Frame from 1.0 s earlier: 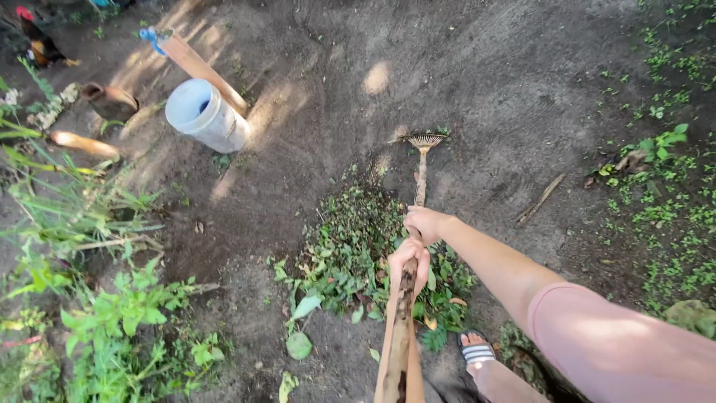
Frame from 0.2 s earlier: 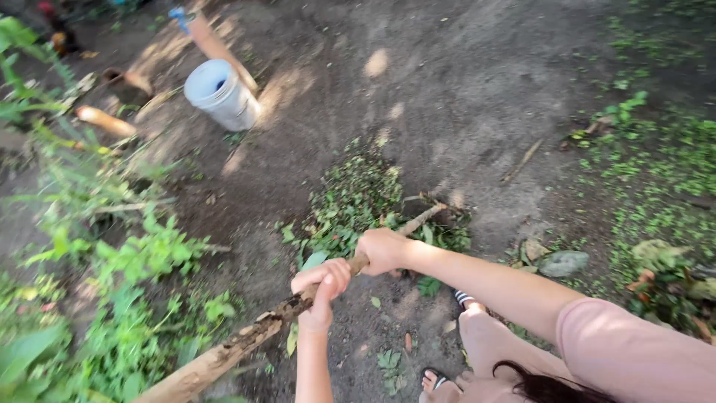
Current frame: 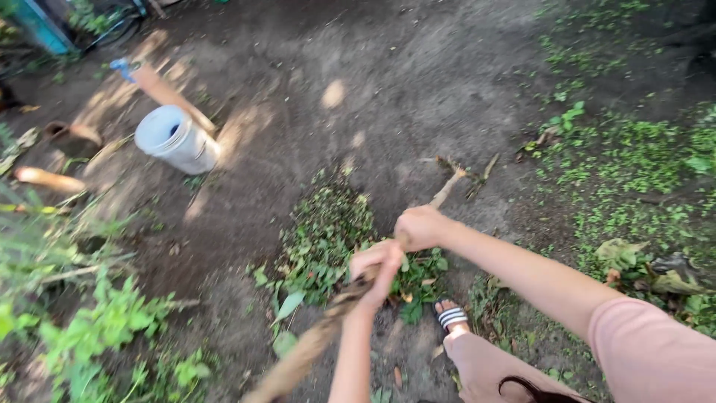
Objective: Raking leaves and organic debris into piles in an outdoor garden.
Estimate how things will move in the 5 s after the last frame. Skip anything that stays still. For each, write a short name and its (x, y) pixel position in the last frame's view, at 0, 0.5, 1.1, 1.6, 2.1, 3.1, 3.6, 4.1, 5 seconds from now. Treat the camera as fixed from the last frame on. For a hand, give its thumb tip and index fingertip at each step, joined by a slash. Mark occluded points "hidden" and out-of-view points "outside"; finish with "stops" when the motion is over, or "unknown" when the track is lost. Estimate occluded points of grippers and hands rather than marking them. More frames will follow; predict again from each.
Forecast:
wooden-handled rake: (375, 272) (496, 186) (427, 243) (330, 328) (462, 348) (545, 156) (561, 147) (495, 88) (470, 206)
clump of dry brown leaves: (539, 141) (539, 141) (497, 185) (436, 253) (434, 237) stops
left hand: (398, 258)/(395, 263) (518, 170)/(505, 175) (423, 253)/(417, 261) (334, 335)/(330, 351) (493, 354)/(483, 360) (582, 141)/(573, 142) (588, 135)/(581, 135) (551, 40)/(538, 69) (480, 201)/(471, 215)
right hand: (400, 247)/(406, 240) (513, 180)/(506, 170) (427, 250)/(431, 244) (348, 318)/(361, 317) (493, 325)/(493, 326) (552, 146)/(555, 143) (560, 149)/(564, 145) (521, 107)/(529, 108) (470, 212)/(473, 210)

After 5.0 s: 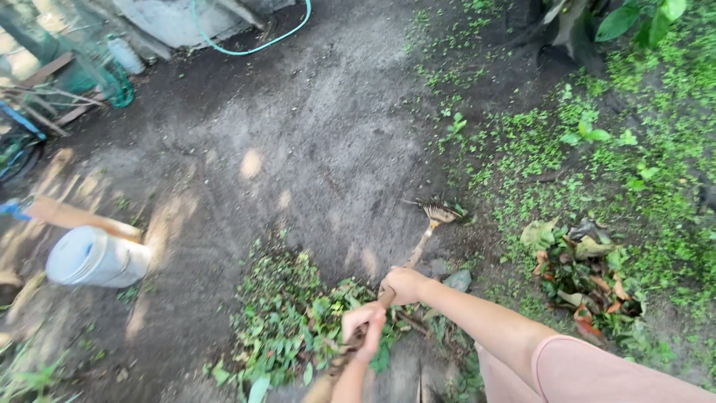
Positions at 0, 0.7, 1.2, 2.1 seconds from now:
wooden-handled rake: (383, 302) (440, 251) (372, 318) (526, 274)
left hand: (381, 309)/(375, 326) (459, 237)/(455, 248) (390, 305)/(390, 313) (559, 263)/(554, 266)
right hand: (391, 298)/(395, 295) (455, 227)/(458, 224) (402, 302)/(409, 297) (544, 258)/(547, 252)

